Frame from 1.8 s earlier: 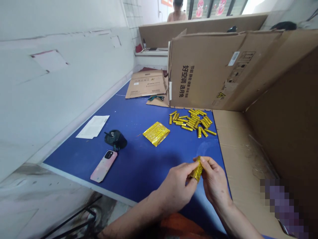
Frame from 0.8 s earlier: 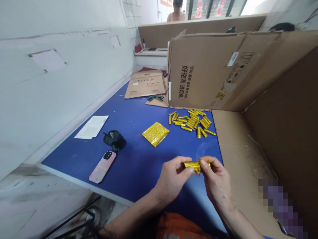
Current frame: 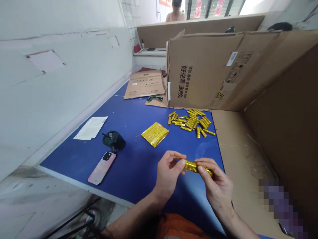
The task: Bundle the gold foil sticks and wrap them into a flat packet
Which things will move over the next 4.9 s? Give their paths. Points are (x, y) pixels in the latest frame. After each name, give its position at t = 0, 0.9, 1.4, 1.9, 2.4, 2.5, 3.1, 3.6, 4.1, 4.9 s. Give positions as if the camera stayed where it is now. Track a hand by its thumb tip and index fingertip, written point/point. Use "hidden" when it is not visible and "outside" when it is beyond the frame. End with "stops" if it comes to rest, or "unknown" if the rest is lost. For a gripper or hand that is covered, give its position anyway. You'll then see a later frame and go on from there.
gold foil stick: (197, 168) (192, 168) (190, 169) (188, 168) (190, 168) (190, 168) (190, 169) (192, 166) (195, 163) (194, 174)
left hand: (185, 160)/(181, 157) (186, 164)/(184, 162) (181, 165)/(184, 163) (184, 162)/(184, 163) (189, 165)/(188, 164) (189, 165)/(187, 165) (187, 166)/(189, 166) (185, 168)/(192, 170) (189, 171)/(195, 169) (189, 170)/(193, 171)
right hand: (200, 169)/(198, 168) (192, 171)/(186, 164) (188, 172)/(182, 164) (189, 170)/(184, 168) (194, 169)/(188, 167) (194, 169)/(188, 168) (196, 170)/(192, 168) (195, 171)/(193, 169) (195, 169)/(189, 169) (194, 168)/(189, 176)

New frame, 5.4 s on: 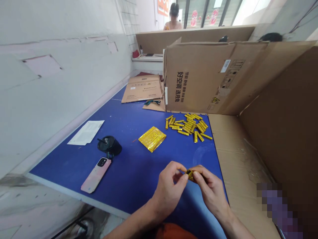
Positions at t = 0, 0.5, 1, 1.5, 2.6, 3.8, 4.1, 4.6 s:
gold foil stick: (191, 175) (192, 177) (192, 177) (195, 176) (194, 180) (197, 177) (197, 177) (199, 179)
left hand: (185, 176)/(187, 174) (189, 174)/(187, 173) (189, 168)/(202, 176) (194, 173)/(201, 165) (189, 177)/(191, 183) (183, 175)/(190, 175) (192, 177)/(191, 171) (191, 172)/(191, 173)
right hand: (194, 174)/(188, 175) (198, 176)/(192, 176) (198, 176)/(194, 178) (201, 177)/(197, 176) (199, 178)/(194, 184) (204, 175)/(198, 169) (204, 178)/(200, 175) (203, 183)/(200, 176)

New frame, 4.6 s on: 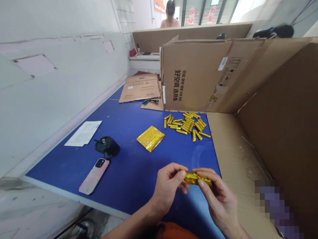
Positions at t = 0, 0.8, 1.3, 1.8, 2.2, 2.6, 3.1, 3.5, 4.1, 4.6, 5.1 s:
gold foil stick: (196, 179) (194, 180) (193, 174) (192, 175) (192, 175) (190, 177) (189, 179) (189, 180) (189, 180) (188, 182) (191, 181)
left hand: (188, 171)/(188, 172) (187, 170)/(186, 175) (184, 167)/(182, 167) (187, 171)/(184, 163) (185, 169)/(184, 168) (187, 176)/(188, 178) (187, 177)/(192, 173) (186, 176)/(189, 180) (187, 175)/(186, 175) (186, 179)/(186, 177) (183, 184)/(185, 179)
right hand: (200, 182)/(197, 176) (200, 180)/(196, 179) (198, 175)/(196, 173) (199, 176)/(196, 176) (201, 177)/(198, 176) (192, 182)/(191, 179) (194, 180)/(187, 182) (193, 178)/(188, 185) (192, 179)/(189, 182) (190, 182)/(187, 181) (196, 181)/(194, 175)

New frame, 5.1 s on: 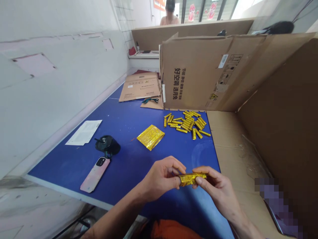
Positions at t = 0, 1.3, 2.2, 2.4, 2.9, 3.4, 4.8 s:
gold foil stick: (191, 179) (190, 182) (189, 182) (189, 180) (188, 179) (190, 171) (194, 160)
left hand: (183, 181)/(184, 177) (181, 180)/(189, 181) (182, 180)/(184, 181) (181, 178)/(184, 177) (183, 178)/(187, 174) (187, 170)/(188, 169) (188, 161)/(185, 157)
right hand: (196, 179)/(194, 173) (192, 186)/(187, 182) (194, 183)/(188, 183) (192, 186)/(185, 180) (192, 181)/(184, 178) (195, 171)/(189, 169) (201, 162)/(197, 161)

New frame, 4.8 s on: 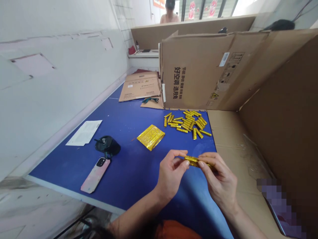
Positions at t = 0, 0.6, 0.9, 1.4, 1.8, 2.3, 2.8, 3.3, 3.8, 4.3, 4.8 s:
gold foil stick: (195, 161) (194, 165) (195, 165) (198, 163) (192, 164) (188, 164) (191, 166) (193, 173) (191, 179) (185, 174) (190, 166)
left hand: (189, 162)/(185, 158) (189, 162)/(187, 156) (192, 166)/(188, 156) (189, 162)/(184, 160) (188, 162)/(189, 165) (185, 164)/(185, 166) (187, 169)/(188, 170) (187, 172)/(189, 172) (183, 170)/(184, 163) (181, 171)/(185, 171) (180, 163)/(180, 162)
right hand: (202, 163)/(198, 163) (200, 168)/(197, 166) (198, 168)/(197, 162) (201, 168)/(200, 163) (197, 170)/(193, 162) (194, 166)/(190, 166) (195, 164)/(195, 169) (192, 167)/(193, 171) (192, 171)/(188, 176) (189, 174)/(183, 178) (197, 169)/(198, 165)

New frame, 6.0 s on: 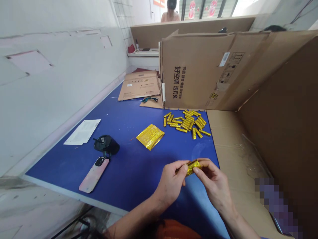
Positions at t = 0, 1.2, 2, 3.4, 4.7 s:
left hand: (186, 165)/(191, 163) (187, 164)/(191, 165) (188, 165)/(194, 165) (187, 177)/(196, 171) (186, 179)/(198, 175)
right hand: (195, 169)/(196, 167) (196, 170)/(191, 168) (193, 167)/(197, 164) (200, 162)/(197, 166) (201, 160)/(205, 162)

